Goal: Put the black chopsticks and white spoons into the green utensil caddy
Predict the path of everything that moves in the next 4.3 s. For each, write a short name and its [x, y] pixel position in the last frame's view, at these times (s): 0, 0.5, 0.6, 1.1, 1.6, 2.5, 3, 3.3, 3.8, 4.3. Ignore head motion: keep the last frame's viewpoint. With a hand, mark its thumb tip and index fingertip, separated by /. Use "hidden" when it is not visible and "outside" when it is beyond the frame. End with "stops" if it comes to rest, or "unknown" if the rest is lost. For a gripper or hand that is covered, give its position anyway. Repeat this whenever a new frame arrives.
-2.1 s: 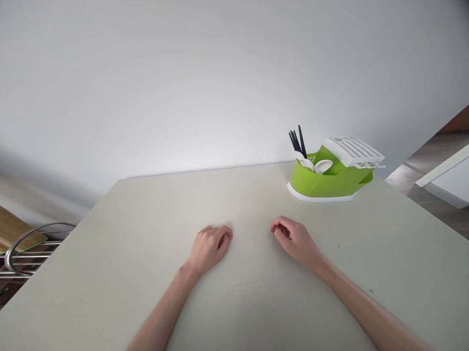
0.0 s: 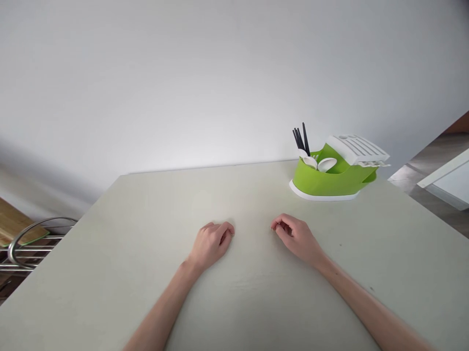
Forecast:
green and white utensil caddy: [336, 173] [336, 173] [336, 173] [334, 173] [325, 175] [282, 190] [257, 203] [256, 204] [258, 208] [258, 208]
bunch of black chopsticks: [302, 140] [302, 140] [302, 140] [302, 140] [302, 140] [302, 140] [302, 140] [302, 140] [302, 140] [230, 180]
left hand: [224, 231]/[230, 237] [225, 231]/[231, 236] [224, 231]/[230, 236] [222, 232]/[229, 237] [223, 232]/[230, 237] [222, 228]/[229, 230] [209, 211]/[211, 211] [203, 207]/[207, 209] [179, 148]/[190, 155] [238, 142]/[233, 148]
right hand: [278, 227]/[274, 232] [298, 211]/[300, 203] [311, 206]/[320, 196] [346, 200]/[364, 180] [329, 204]/[343, 183] [296, 215]/[300, 206] [281, 230]/[277, 220] [283, 229]/[279, 214] [300, 213]/[310, 201] [299, 212]/[306, 201]

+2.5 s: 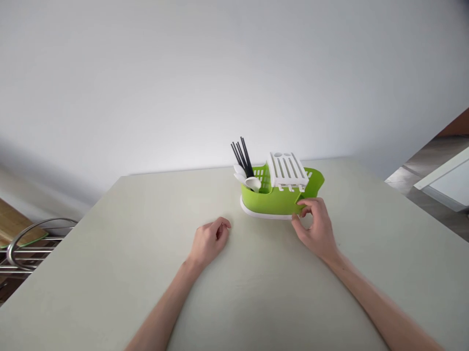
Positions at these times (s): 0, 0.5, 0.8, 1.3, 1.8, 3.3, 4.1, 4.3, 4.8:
green and white utensil caddy: [281, 191] [257, 203] [256, 205] stops
bunch of black chopsticks: [243, 159] [243, 159] [243, 159] [243, 159] [226, 179] [136, 276] [140, 275] [140, 274] [126, 282]
left hand: [223, 228]/[229, 230] [209, 211]/[212, 211] [204, 207]/[207, 209] [181, 150]/[191, 157] [239, 144]/[234, 149] [150, 209]/[117, 237] unknown
right hand: [295, 216]/[298, 206] [280, 230]/[276, 221] [282, 229]/[279, 214] [299, 214]/[308, 202] [298, 212]/[304, 202] [295, 216]/[298, 207] [294, 216]/[295, 209] stops

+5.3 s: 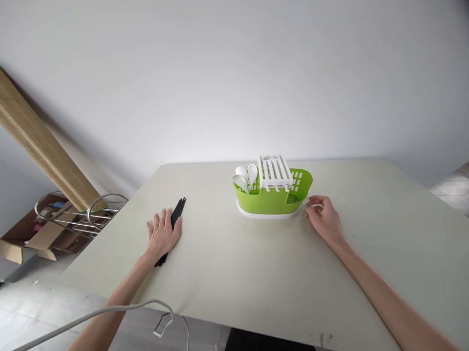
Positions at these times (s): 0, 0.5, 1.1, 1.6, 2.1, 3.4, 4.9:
bunch of white spoons: [245, 178] [245, 178] [245, 178] [254, 169] [251, 177] [230, 151] [197, 223]
left hand: [179, 219]/[169, 210] [185, 217]/[174, 204] [254, 182]/[248, 157] [250, 176]/[250, 165] [250, 162]/[245, 165] [221, 117]/[213, 125] [209, 202]/[196, 203]

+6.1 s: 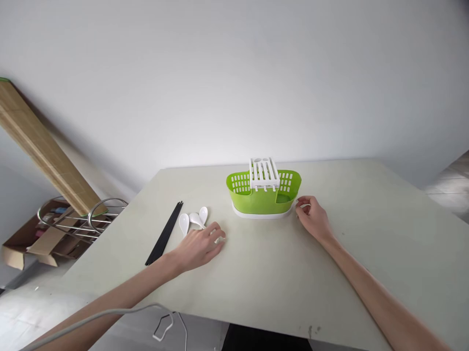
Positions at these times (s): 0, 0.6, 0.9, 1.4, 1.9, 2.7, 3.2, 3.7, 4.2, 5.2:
green and white utensil caddy: [263, 192] [263, 192] [263, 192] [233, 177] [200, 174] stops
left hand: [220, 242]/[222, 238] [211, 234]/[207, 238] [268, 200]/[266, 178] [230, 171]/[233, 158] [201, 174]/[204, 158] [282, 213]/[281, 222] stops

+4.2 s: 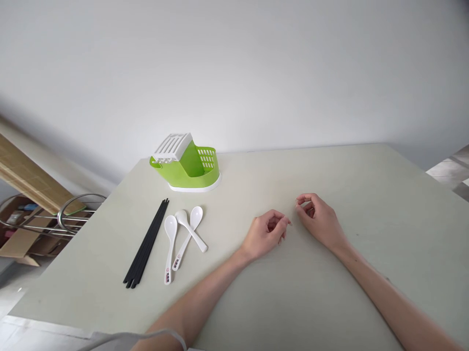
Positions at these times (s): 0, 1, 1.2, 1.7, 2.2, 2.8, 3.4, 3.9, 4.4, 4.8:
bunch of white spoons: [184, 238] [184, 238] [184, 238] [184, 238] [184, 238] [185, 236] [214, 232] [295, 234] [299, 239] [299, 239]
left hand: [291, 219]/[288, 227] [292, 219]/[289, 229] [291, 219]/[289, 228] [291, 220]/[288, 229] [245, 213]/[247, 213] [199, 232]/[187, 210] [223, 227]/[221, 206] [303, 230]/[298, 205] [289, 226]/[279, 198] [168, 221]/[162, 201]
right hand: [298, 207]/[298, 203] [298, 207]/[298, 203] [297, 207]/[298, 203] [297, 208]/[297, 203] [297, 208]/[297, 204] [296, 208]/[296, 204] [297, 208]/[296, 203] [305, 196]/[304, 194] stops

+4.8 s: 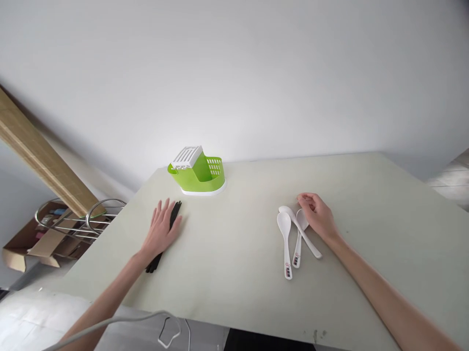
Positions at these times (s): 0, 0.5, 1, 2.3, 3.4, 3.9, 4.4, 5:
green and white utensil caddy: [197, 174] [197, 174] [197, 174] [197, 174] [197, 174] [200, 171] [233, 168] [272, 172]
bunch of black chopsticks: [164, 238] [184, 242] [245, 247] [233, 245] [243, 250] stops
left hand: [182, 218]/[177, 201] [195, 231]/[197, 213] [253, 235]/[250, 215] [205, 234]/[199, 216] [206, 176]/[195, 159] [190, 164]/[184, 156] [232, 164]/[226, 151] [269, 174]/[266, 151]

